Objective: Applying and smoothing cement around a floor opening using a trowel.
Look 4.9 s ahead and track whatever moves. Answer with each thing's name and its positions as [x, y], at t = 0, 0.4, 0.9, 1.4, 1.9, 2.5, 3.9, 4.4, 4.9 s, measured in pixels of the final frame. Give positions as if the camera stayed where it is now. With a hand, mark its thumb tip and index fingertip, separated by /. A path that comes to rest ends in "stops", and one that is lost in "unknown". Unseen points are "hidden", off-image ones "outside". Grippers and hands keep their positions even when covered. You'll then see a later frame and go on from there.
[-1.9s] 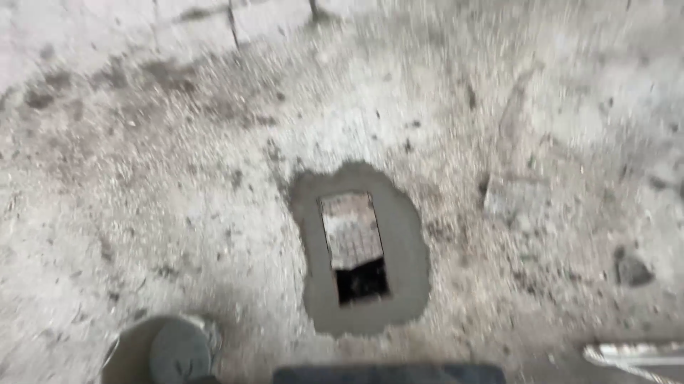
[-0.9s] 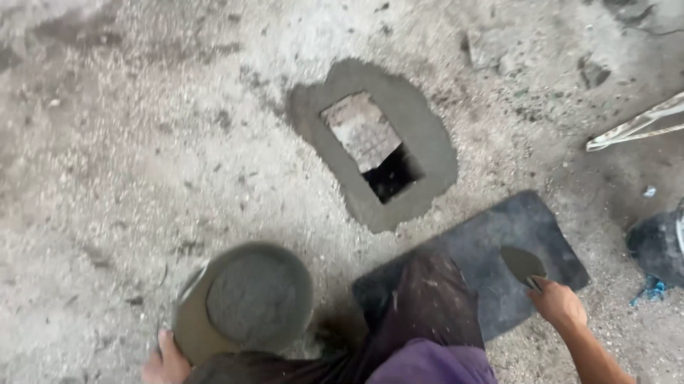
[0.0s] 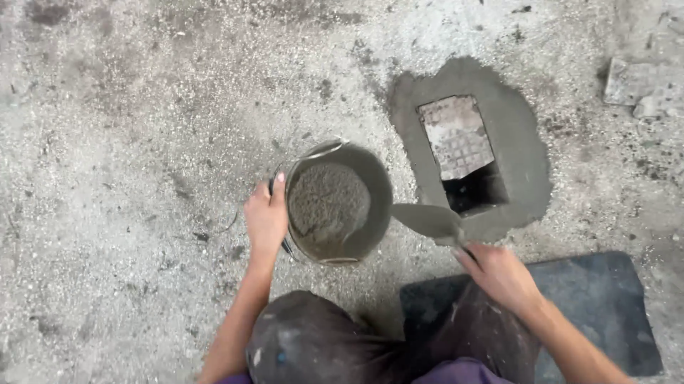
bucket of cement: [337, 203] [320, 211] [313, 214] [325, 216] [345, 200] [370, 194] [352, 190] [340, 189] [352, 188]
metal trowel: [438, 226] [341, 228] [361, 224] [363, 215] [361, 228] [463, 219] [401, 214] [355, 237] [372, 232]
left hand: [279, 180]/[281, 200] [274, 204]/[280, 220] [265, 215]/[276, 230] [279, 213]/[286, 225] [283, 209]/[286, 220] [290, 204]/[288, 220] [294, 177]/[294, 186] [285, 178]/[284, 183] [297, 181]/[292, 187]
right hand: [458, 253]/[476, 272] [367, 240]/[375, 244] [374, 226]/[396, 231] [376, 227]/[392, 237] [385, 246]/[386, 261] [446, 249]/[442, 254] [420, 241]/[434, 249] [375, 254]/[395, 254] [394, 239]/[399, 259]

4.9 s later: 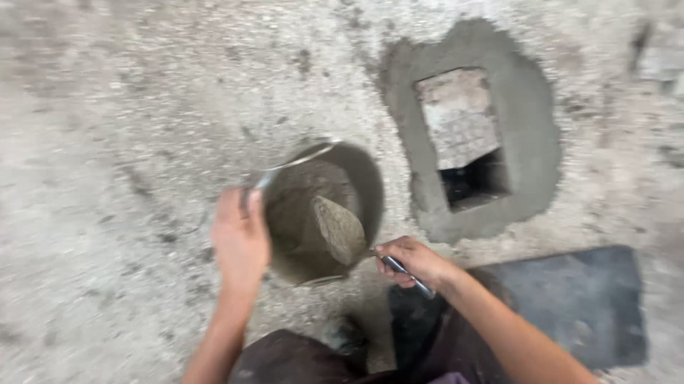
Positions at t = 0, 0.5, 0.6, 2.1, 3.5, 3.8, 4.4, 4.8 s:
bucket of cement: [321, 211] [314, 219] [317, 220] [313, 210] [321, 209] [321, 217] [307, 220] [287, 210]
metal trowel: [353, 238] [446, 167] [415, 173] [389, 211] [343, 236] [330, 244] [469, 116] [447, 127]
left hand: [254, 193]/[250, 197] [238, 217]/[239, 222] [236, 216]/[244, 222] [244, 180]/[239, 186] [270, 168]/[261, 173] [272, 170]/[260, 172] [228, 206]/[228, 218] [201, 204]/[199, 223]
right hand: [378, 247]/[383, 269] [421, 203]/[418, 214] [404, 200]/[406, 208] [414, 222]/[414, 243] [363, 252]/[387, 251] [355, 243]/[367, 260] [422, 144]/[417, 143] [418, 177]/[424, 188]

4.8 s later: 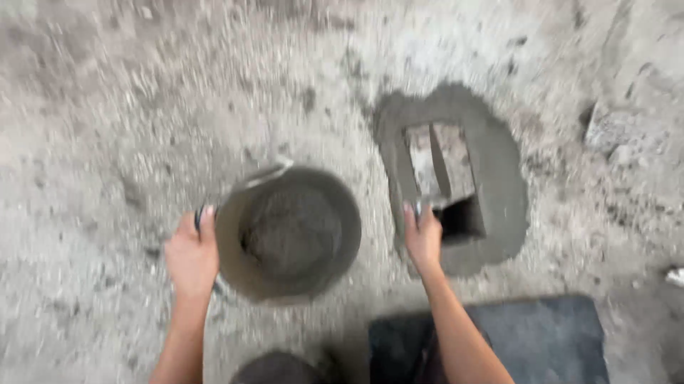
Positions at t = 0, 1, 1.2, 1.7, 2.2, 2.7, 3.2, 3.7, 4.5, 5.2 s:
bucket of cement: [287, 234] [193, 210] [195, 203] stops
metal trowel: [437, 174] [465, 185] [480, 163] [467, 182] [452, 236] [410, 283] [387, 242] [383, 196] [376, 160] [390, 256]
left hand: [210, 218]/[202, 238] [92, 240]/[110, 242] [196, 296]/[185, 304] [246, 326]/[259, 333] [361, 182]/[350, 182] [335, 124]/[309, 107] stops
right hand: [410, 216]/[415, 227] [465, 210]/[469, 225] [479, 183]/[487, 194] [471, 206]/[478, 220] [455, 258]/[445, 271] [414, 304]/[400, 314] [383, 257]/[379, 258] [386, 210]/[376, 212] [380, 173]/[371, 177] [391, 268]/[379, 274]

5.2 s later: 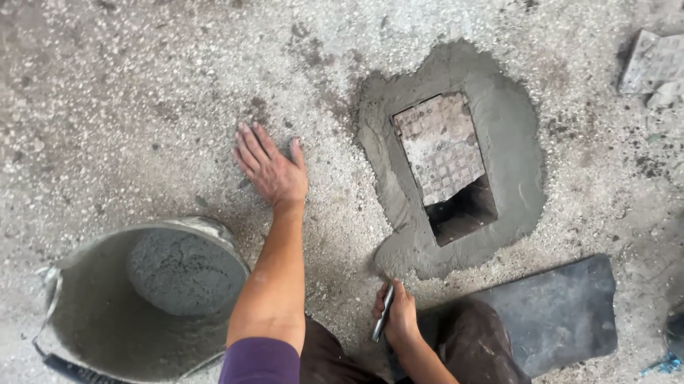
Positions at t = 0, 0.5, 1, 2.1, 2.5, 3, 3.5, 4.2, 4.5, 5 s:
metal trowel: [393, 267] [392, 264] [383, 204] [382, 176] [386, 211] [365, 175] [360, 161] [484, 153] [414, 124] [391, 130]
right hand: [396, 281]/[384, 292] [394, 283]/[385, 292] [392, 224]/[381, 238] [395, 191]/[389, 208] [398, 230]/[389, 246] [377, 192]/[368, 212] [365, 177]/[354, 194] [424, 185]/[413, 193] [380, 172]/[386, 192] [397, 167]/[413, 174]

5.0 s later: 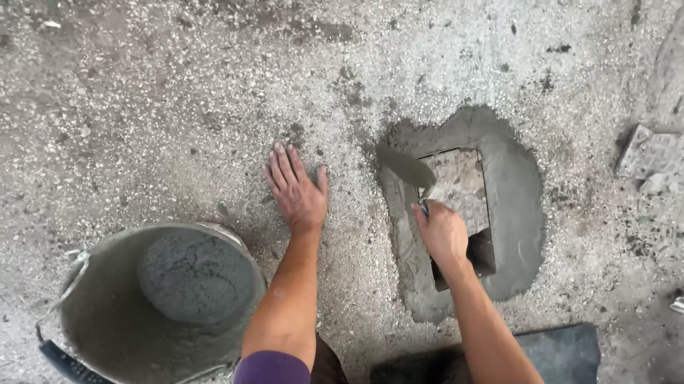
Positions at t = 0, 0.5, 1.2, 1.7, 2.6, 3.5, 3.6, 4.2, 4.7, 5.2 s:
metal trowel: [410, 174] [398, 178] [380, 203] [387, 183] [390, 171] [434, 212] [445, 212] [392, 208] [386, 189] [396, 158]
right hand: [412, 208]/[425, 217] [407, 198]/[396, 210] [393, 217]/[382, 231] [396, 203]/[385, 218] [397, 189]/[386, 204] [443, 248]/[445, 252] [462, 243]/[463, 251] [397, 219]/[386, 226] [389, 202]/[373, 206] [395, 173]/[381, 177]

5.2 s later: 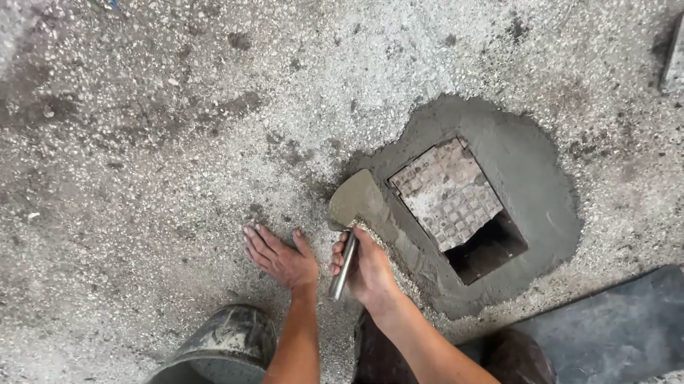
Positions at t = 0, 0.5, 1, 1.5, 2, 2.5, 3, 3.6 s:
metal trowel: [354, 211] [360, 217] [425, 190] [395, 155] [399, 147] [421, 132] [497, 236] [607, 289]
left hand: [297, 231]/[258, 226] [296, 229]/[258, 225] [295, 231]/[259, 225] [293, 229]/[259, 222] [292, 229]/[257, 222] [293, 229]/[256, 223] [298, 233]/[261, 227] [338, 286]/[309, 269]
right hand: [356, 228]/[343, 239] [365, 235]/[356, 248] [452, 212]/[460, 221] [423, 157]/[448, 151] [424, 150]/[447, 139] [433, 145]/[443, 114] [532, 272]/[541, 263] [601, 304]/[592, 313]

